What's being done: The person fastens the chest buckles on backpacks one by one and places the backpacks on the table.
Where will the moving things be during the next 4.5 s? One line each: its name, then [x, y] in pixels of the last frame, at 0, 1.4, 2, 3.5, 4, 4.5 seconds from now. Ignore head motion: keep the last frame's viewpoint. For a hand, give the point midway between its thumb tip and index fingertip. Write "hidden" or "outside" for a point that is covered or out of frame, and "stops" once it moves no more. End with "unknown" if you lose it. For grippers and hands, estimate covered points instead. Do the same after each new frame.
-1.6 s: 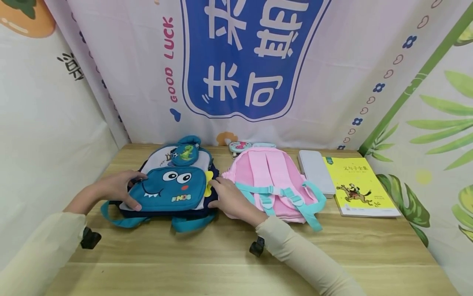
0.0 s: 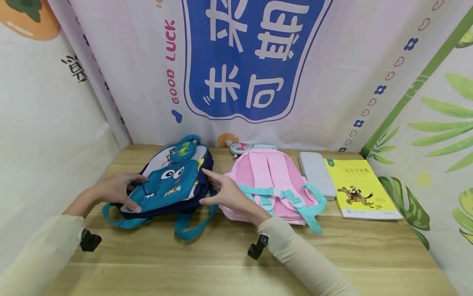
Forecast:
blue dinosaur backpack: [171, 182] [175, 181] [185, 177] [183, 172] [184, 171] [180, 170]
left hand: [139, 193] [152, 193] [167, 190] [155, 142] [163, 144] [153, 144]
right hand: [194, 183] [186, 159] [191, 149] [163, 145] [164, 147] [172, 146]

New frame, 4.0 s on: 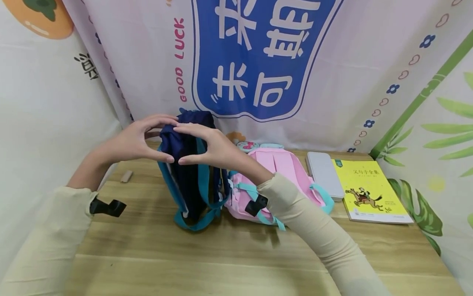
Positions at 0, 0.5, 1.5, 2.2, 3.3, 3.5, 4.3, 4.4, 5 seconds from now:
blue dinosaur backpack: [191, 169] [187, 167] [176, 165] [169, 163] [168, 170] [171, 171] [172, 173] stops
left hand: [171, 141] [161, 142] [141, 145] [133, 148] [125, 164] [127, 164] [122, 175] [122, 176] [118, 187]
right hand: [172, 145] [180, 144] [209, 184] [190, 191] [192, 194] [193, 196] [193, 198] stops

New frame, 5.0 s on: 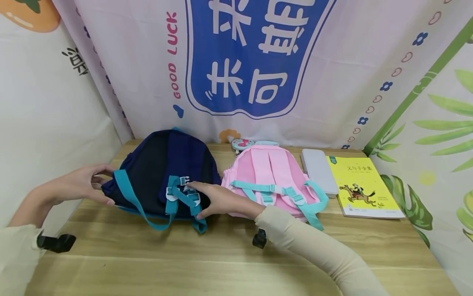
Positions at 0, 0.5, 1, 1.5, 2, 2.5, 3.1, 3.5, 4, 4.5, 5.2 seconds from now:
blue dinosaur backpack: [164, 175] [159, 180] [167, 179] [171, 178] stops
left hand: [110, 186] [104, 192] [114, 194] [120, 193] [121, 194] [122, 170] [170, 172] [174, 182] [169, 186] [164, 182] [153, 177]
right hand: [185, 200] [182, 201] [185, 199] [186, 199] [187, 199] [187, 199] [188, 199] [188, 199] [187, 199] [187, 199] [170, 199]

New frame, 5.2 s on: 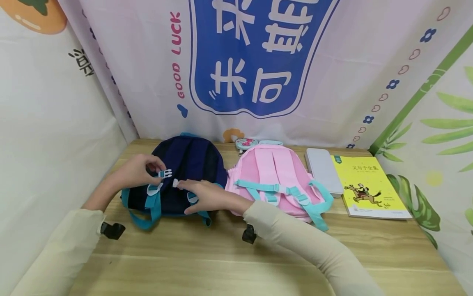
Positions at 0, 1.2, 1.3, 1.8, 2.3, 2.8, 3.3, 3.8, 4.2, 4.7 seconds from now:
right hand: [174, 198] [176, 191] [176, 190] [177, 188] [179, 183] [184, 178] [185, 173] stops

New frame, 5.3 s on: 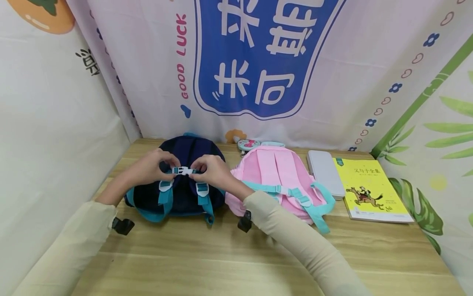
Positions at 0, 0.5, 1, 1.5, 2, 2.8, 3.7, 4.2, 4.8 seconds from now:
left hand: [170, 172] [172, 173] [172, 172] [174, 172] [175, 171] [175, 171] [173, 178] [174, 182] [175, 184]
right hand: [185, 173] [185, 173] [183, 171] [184, 170] [184, 170] [184, 171] [180, 178] [181, 182] [182, 184]

